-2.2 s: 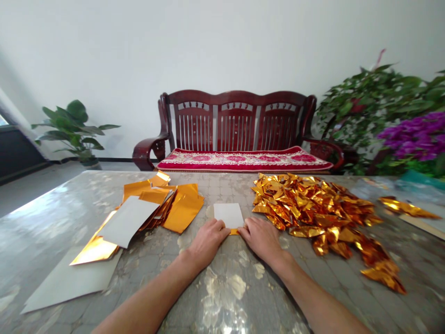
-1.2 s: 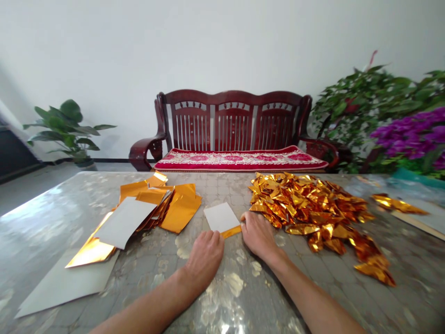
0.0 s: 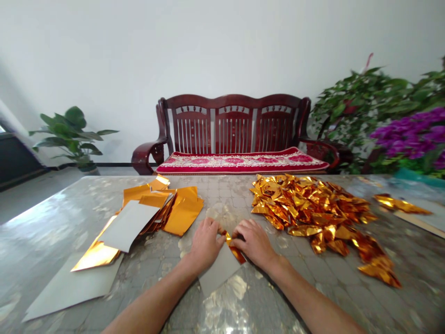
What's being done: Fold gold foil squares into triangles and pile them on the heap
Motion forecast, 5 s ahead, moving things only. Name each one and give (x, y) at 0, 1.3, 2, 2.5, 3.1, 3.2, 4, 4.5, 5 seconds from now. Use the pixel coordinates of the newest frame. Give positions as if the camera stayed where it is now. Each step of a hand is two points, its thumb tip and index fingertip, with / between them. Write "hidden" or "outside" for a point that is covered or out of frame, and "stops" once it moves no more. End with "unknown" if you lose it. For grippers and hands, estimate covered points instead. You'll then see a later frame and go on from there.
gold foil sheet with white backing: (222, 262) (233, 219) stops
left hand: (223, 236)/(221, 234) (221, 227)/(225, 224) (221, 229)/(219, 235) (220, 226)/(216, 233) (219, 227)/(216, 230) (219, 227)/(215, 230) (228, 238)/(229, 238) (223, 242)/(228, 239) (219, 244)/(222, 238)
right hand: (232, 240)/(235, 238) (243, 226)/(240, 228) (239, 228)/(240, 234) (239, 227)/(241, 231) (239, 227)/(241, 229) (239, 227)/(241, 229) (237, 227)/(238, 227) (238, 237)/(234, 235) (248, 233)/(244, 237)

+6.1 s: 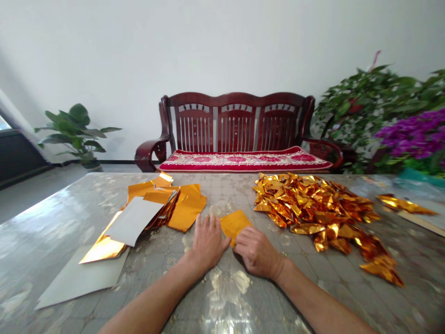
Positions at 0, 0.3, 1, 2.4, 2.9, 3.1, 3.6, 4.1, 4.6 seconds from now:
gold foil sheet with white backing: (236, 226) (236, 227) (236, 239) (243, 260) (237, 217) (234, 223) stops
left hand: (229, 235)/(220, 218) (229, 235)/(220, 219) (230, 244)/(228, 224) (226, 245)/(225, 242) (224, 227)/(228, 230) (227, 231)/(226, 235) (228, 233)/(225, 238) (226, 228)/(219, 234) (225, 226)/(217, 231)
right hand: (237, 248)/(240, 256) (237, 248)/(239, 256) (240, 235)/(232, 235) (243, 234)/(240, 233) (250, 226)/(247, 229) (243, 231)/(244, 235) (240, 233)/(243, 237) (242, 228)/(244, 232) (241, 229)/(243, 230)

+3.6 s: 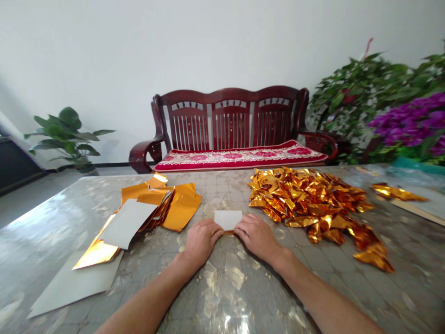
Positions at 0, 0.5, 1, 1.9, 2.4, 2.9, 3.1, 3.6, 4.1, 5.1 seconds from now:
gold foil sheet with white backing: (228, 221) (228, 221) (228, 221) (229, 220) (228, 221) (229, 222) (231, 220) (229, 225) (232, 221) (234, 233)
left hand: (223, 230)/(220, 236) (221, 226)/(214, 231) (220, 224)/(212, 228) (224, 229)/(224, 229) (220, 241)/(223, 238) (215, 240)/(220, 237) (215, 235)/(221, 228) (211, 229)/(220, 219) (229, 244)/(229, 248) (227, 238)/(225, 235)
right hand: (235, 229)/(238, 233) (237, 225)/(239, 228) (236, 225)/(239, 227) (236, 224)/(235, 223) (232, 235)/(230, 234) (250, 226)/(249, 236) (257, 222)/(246, 225) (244, 233)/(232, 236) (233, 238)/(226, 238) (244, 243)/(238, 235)

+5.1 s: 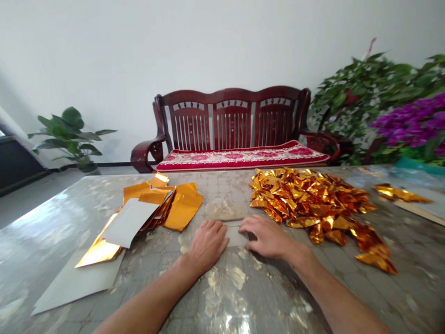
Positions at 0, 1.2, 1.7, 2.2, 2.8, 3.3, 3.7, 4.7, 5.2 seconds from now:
gold foil sheet with white backing: (235, 233) (230, 225) (230, 225) (230, 224) (231, 225) (233, 224) (230, 223) (233, 224) (229, 224)
left hand: (228, 238)/(226, 234) (222, 225)/(218, 230) (222, 224)/(217, 228) (220, 223)/(215, 228) (222, 226)/(222, 228) (232, 241)/(232, 226) (236, 246)/(231, 228) (224, 240)/(228, 238) (224, 238)/(224, 238)
right hand: (245, 243)/(239, 234) (242, 222)/(243, 226) (242, 219)/(243, 224) (243, 220)/(243, 223) (243, 219)/(244, 223) (244, 219)/(244, 221) (237, 231)/(232, 229) (246, 225)/(243, 224) (235, 228)/(235, 233)

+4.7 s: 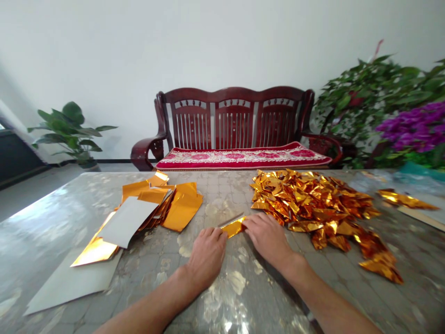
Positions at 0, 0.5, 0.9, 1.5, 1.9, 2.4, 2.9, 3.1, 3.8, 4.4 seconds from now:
left hand: (224, 243)/(227, 240) (224, 240)/(224, 240) (227, 235)/(225, 239) (216, 234)/(224, 235) (219, 234)/(222, 235) (223, 230)/(219, 236) (220, 232)/(218, 237) (220, 230)/(217, 237) (220, 230)/(219, 234) (221, 231)/(219, 234)
right hand: (247, 227)/(244, 226) (235, 230)/(235, 235) (235, 233)/(234, 235) (231, 231)/(234, 233) (232, 228)/(234, 231) (230, 229)/(234, 232) (231, 228)/(234, 232) (231, 228)/(234, 231) (231, 229)/(234, 232) (236, 226)/(239, 231)

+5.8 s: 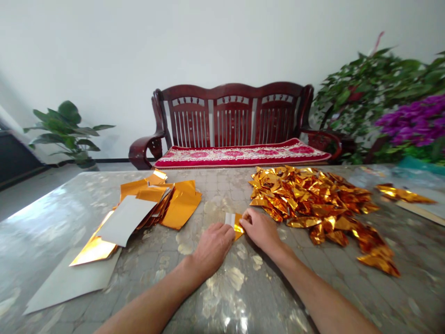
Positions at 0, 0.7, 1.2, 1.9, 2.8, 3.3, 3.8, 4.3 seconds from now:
gold foil sheet with white backing: (235, 225) (236, 232) (237, 234) (235, 236) (234, 237) (234, 238) (237, 239) (235, 234)
left hand: (235, 238)/(232, 242) (239, 248)/(239, 245) (234, 250)/(245, 242) (236, 248)/(238, 234) (238, 247)/(237, 238) (237, 247)/(238, 236) (236, 247)/(239, 236) (239, 256)/(239, 253)
right hand: (243, 219)/(244, 221) (240, 223)/(240, 221) (239, 222)/(241, 225) (240, 224)/(237, 227) (236, 228)/(237, 231) (237, 229)/(237, 234) (243, 230)/(238, 237) (241, 229)/(236, 237)

